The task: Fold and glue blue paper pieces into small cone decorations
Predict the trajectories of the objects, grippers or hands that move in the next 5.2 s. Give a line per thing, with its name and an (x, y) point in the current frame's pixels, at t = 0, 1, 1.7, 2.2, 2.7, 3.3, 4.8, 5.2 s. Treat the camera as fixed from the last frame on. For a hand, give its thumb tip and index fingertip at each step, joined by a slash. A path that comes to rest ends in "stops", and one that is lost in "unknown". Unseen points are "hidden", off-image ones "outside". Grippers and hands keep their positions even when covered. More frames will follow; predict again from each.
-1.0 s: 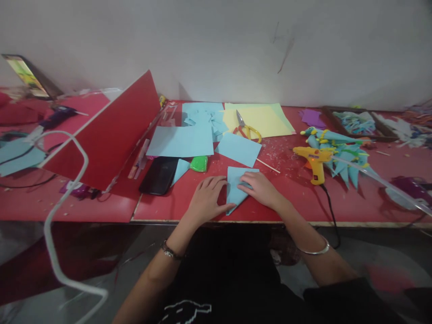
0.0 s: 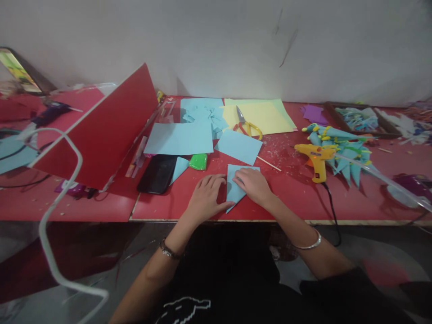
left hand: (232, 203)/(227, 186) (231, 205)/(228, 183) (230, 207)/(233, 188) (229, 212)/(236, 197) (225, 221)/(232, 213) (230, 207)/(234, 188) (226, 212)/(235, 185) (226, 212)/(235, 185)
right hand: (233, 179)/(237, 181) (233, 178)/(237, 181) (234, 177)/(237, 182) (234, 177)/(237, 181) (234, 177)/(237, 181) (234, 177)/(237, 181) (263, 195)/(254, 187) (265, 190)/(256, 182)

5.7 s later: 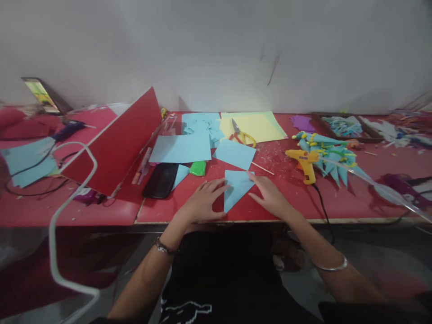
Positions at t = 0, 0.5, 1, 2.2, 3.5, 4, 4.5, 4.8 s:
light blue folding paper: (236, 186) (229, 184) (241, 212) (232, 194) stops
left hand: (224, 215)/(231, 188) (228, 198)/(233, 191) (222, 197)/(226, 197) (221, 205)/(215, 207) (215, 213)/(228, 208) (207, 221)/(218, 210) (205, 217)/(216, 210) (201, 215)/(213, 211)
right hand: (251, 192)/(247, 173) (240, 193)/(236, 177) (253, 201)/(241, 197) (237, 200)/(241, 203) (238, 194)/(243, 199) (235, 203)/(229, 196) (235, 213)/(227, 207) (248, 210)/(239, 203)

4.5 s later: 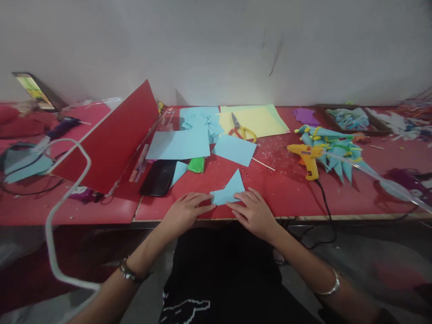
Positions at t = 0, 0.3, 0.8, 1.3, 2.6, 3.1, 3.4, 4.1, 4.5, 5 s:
light blue folding paper: (229, 191) (230, 191) (230, 191) (228, 193) (238, 196) stops
light blue paper strip: hidden hidden hidden hidden hidden (246, 190) (248, 190) (253, 189) (263, 190) (252, 164)
left hand: (204, 214)/(215, 207) (200, 212)/(212, 208) (200, 212)/(213, 207) (201, 208)/(210, 207) (230, 192)/(232, 182) (230, 193)/(233, 179) (229, 193)/(233, 180) (230, 193)/(232, 179) (229, 194)/(232, 179) (230, 196)/(230, 183)
right hand: (234, 210)/(226, 204) (247, 207)/(238, 200) (253, 201)/(247, 195) (237, 196)/(229, 193) (243, 182)/(237, 179) (247, 186)/(242, 180) (252, 187)/(245, 186) (258, 196)/(251, 192) (266, 197)/(258, 197) (256, 171)/(248, 165)

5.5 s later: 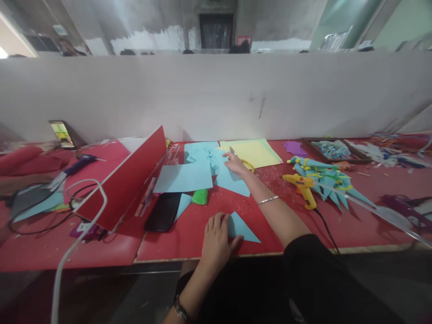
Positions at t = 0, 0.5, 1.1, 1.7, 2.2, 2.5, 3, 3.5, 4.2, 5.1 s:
light blue folding paper: (238, 229) (236, 228) (237, 228) (237, 236) (236, 238) (235, 229) (234, 225) stops
left hand: (238, 235)/(230, 215) (236, 238)/(230, 213) (232, 235)/(223, 207) (229, 239)/(237, 239) (221, 247)/(231, 235) (228, 248)/(231, 239) (225, 233)/(221, 235) (223, 231)/(217, 237) (222, 230)/(215, 238) (212, 235)/(220, 224)
right hand: (227, 163)/(222, 156) (211, 157)/(210, 150) (220, 161)/(213, 158) (256, 238)/(238, 235) (249, 243)/(243, 245) (250, 240)/(245, 241) (246, 228)/(252, 235) (245, 223)/(252, 232) (244, 220)/(252, 230) (245, 219)/(251, 229)

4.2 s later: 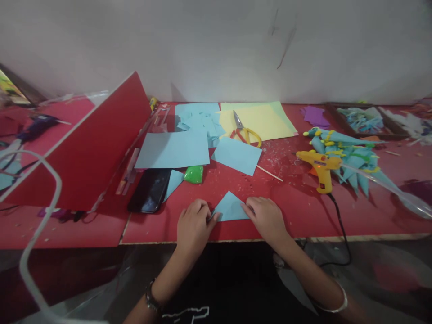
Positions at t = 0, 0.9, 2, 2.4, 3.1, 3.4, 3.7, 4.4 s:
light blue folding paper: (230, 208) (229, 208) (228, 208) (231, 208) (230, 212) (232, 225) (235, 221) (236, 236)
left hand: (216, 212)/(208, 221) (206, 217)/(215, 206) (207, 219)/(221, 207) (206, 220)/(220, 207) (227, 240)/(235, 207) (225, 240)/(233, 222) (228, 233)/(235, 225) (219, 216)/(216, 225)
right hand: (242, 202)/(249, 212) (243, 201)/(249, 211) (234, 226)/(222, 221) (260, 224)/(245, 218) (240, 237)/(234, 209) (242, 239)/(235, 230) (242, 230)/(241, 230) (239, 222)/(239, 227)

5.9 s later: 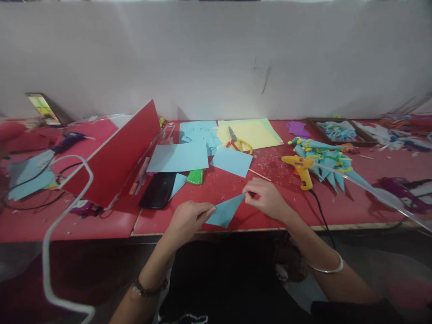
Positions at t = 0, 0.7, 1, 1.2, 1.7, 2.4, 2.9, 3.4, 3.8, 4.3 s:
light blue folding paper: (226, 212) (224, 215) (228, 204) (231, 185) (215, 195) (227, 199) (224, 201) (220, 190) (224, 180) (221, 169)
left hand: (214, 208)/(204, 222) (216, 202)/(215, 210) (194, 196)/(193, 203) (198, 190)/(200, 194) (213, 203)/(222, 182) (222, 205)/(229, 200) (208, 196)/(211, 200) (204, 192)/(211, 206) (219, 189)/(219, 196) (216, 181)/(215, 191)
right hand: (247, 193)/(245, 199) (226, 204)/(229, 210) (242, 196)/(245, 203) (250, 184)/(252, 195) (226, 193)/(226, 203) (235, 191)/(234, 180) (247, 203)/(233, 196) (240, 195)/(239, 200) (236, 187)/(240, 191) (231, 179)/(232, 173)

